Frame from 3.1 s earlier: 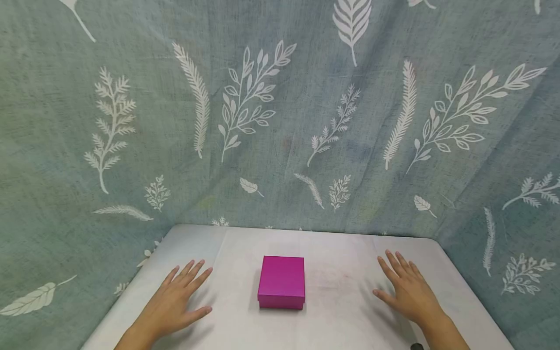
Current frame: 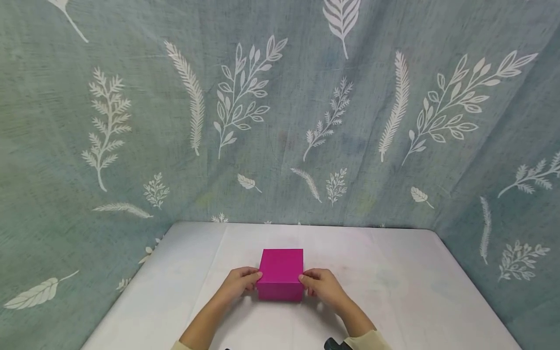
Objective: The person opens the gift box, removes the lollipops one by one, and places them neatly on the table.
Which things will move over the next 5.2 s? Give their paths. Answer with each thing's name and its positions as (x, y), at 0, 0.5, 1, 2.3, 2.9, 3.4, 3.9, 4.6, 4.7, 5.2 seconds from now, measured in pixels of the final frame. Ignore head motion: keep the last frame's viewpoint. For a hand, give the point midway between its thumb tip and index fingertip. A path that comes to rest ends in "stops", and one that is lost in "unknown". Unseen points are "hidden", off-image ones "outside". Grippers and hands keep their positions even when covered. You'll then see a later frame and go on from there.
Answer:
magenta gift box lid: (281, 267) (281, 260) (296, 252) (356, 279) (344, 293) (355, 301) (375, 307) (394, 309) stops
left hand: (251, 271) (251, 263) (264, 256) (318, 276) (336, 298) (324, 293) (341, 304) (362, 308) stops
right hand: (289, 275) (291, 269) (306, 262) (365, 270) (355, 292) (366, 295) (384, 300) (404, 300) stops

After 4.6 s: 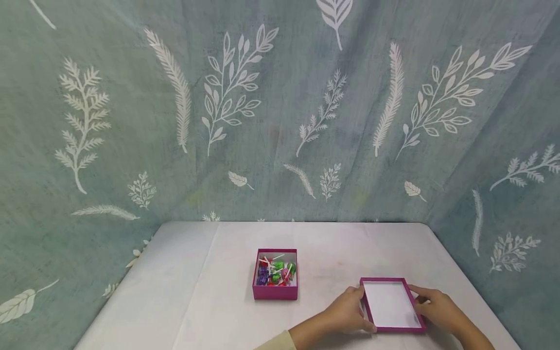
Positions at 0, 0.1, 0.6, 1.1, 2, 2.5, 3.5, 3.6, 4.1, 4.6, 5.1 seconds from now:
left hand: (358, 305) (360, 307) (360, 307) (340, 305) (261, 267) (263, 271) (259, 276) (260, 275) (266, 271) (270, 267) (267, 272)
right hand: (399, 296) (399, 297) (401, 298) (371, 269) (286, 261) (281, 261) stops

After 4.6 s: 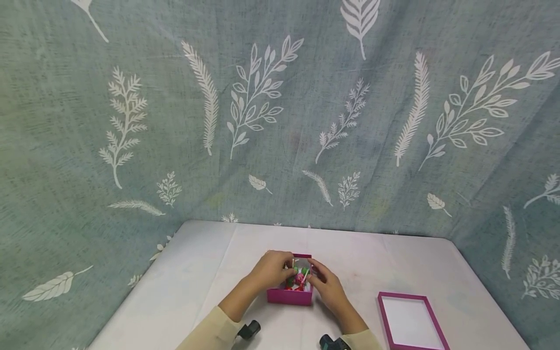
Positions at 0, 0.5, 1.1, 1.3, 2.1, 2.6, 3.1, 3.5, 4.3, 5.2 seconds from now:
purple lollipop: hidden hidden hidden hidden (301, 280) (297, 262) (278, 258) (265, 264) (255, 265) (256, 262)
left hand: (285, 269) (282, 275) (289, 283) (291, 285) (291, 281) (291, 261) (273, 256) (260, 261) (251, 263) (249, 261)

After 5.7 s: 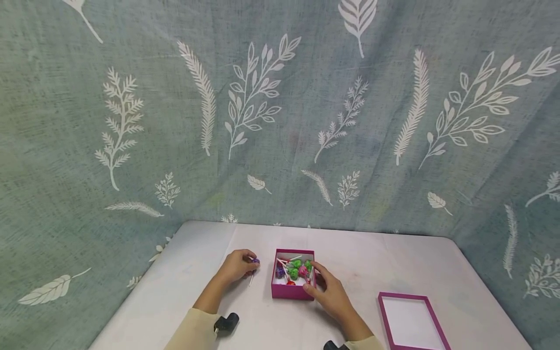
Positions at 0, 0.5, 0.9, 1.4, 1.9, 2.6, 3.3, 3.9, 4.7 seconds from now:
green lollipop: (293, 273) (293, 273) (293, 273) (293, 273) (293, 273) (295, 272) (296, 269) (295, 258) (276, 248)
left hand: (248, 261) (255, 249) (273, 249) (288, 260) (291, 271) (288, 271) (291, 270) (293, 257) (270, 248)

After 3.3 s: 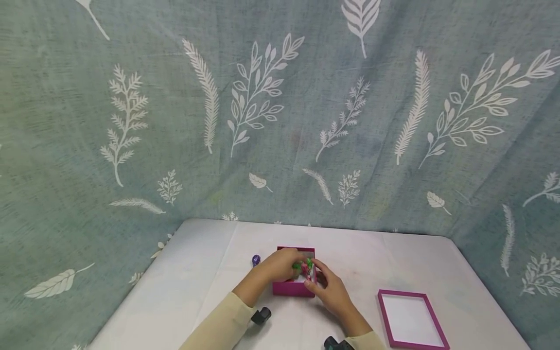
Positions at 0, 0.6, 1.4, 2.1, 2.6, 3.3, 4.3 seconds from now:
green lollipop: (297, 266) (296, 255) (278, 245) (249, 244) (244, 255) stops
left hand: (292, 267) (294, 254) (271, 245) (242, 243) (237, 251) (236, 255) (242, 246)

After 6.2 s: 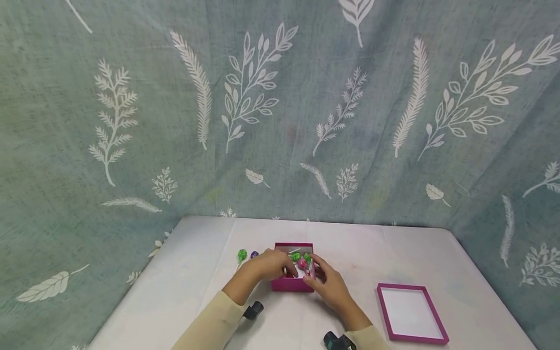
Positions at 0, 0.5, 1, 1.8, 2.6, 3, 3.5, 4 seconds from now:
red lollipop: (288, 275) (288, 271) (286, 269) (288, 266) (286, 249) (282, 239) (277, 238) (266, 240)
left hand: (279, 274) (280, 271) (281, 269) (283, 268) (281, 248) (277, 237) (272, 238) (262, 239)

